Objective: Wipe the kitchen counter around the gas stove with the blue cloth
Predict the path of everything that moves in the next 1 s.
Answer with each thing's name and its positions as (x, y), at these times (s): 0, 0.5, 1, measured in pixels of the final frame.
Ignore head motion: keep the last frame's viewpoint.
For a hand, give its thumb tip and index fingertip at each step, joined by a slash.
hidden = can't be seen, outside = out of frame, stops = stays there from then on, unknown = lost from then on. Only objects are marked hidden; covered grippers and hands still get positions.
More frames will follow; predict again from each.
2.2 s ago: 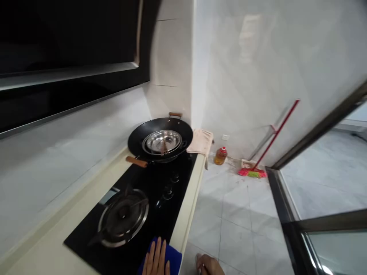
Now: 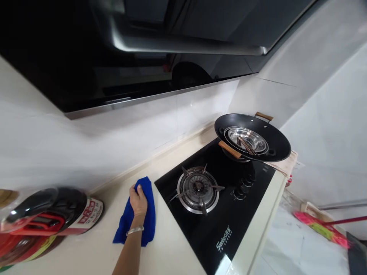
blue cloth: (136, 214) (159, 202) (159, 227)
left hand: (140, 186)/(139, 184) (171, 180)/(171, 172) (173, 203)/(172, 191)

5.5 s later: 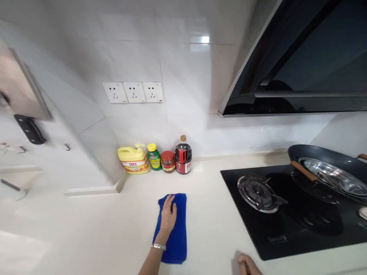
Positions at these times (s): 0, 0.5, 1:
left hand: (173, 203)/(173, 196) (160, 204)/(161, 203) (129, 203)/(131, 197)

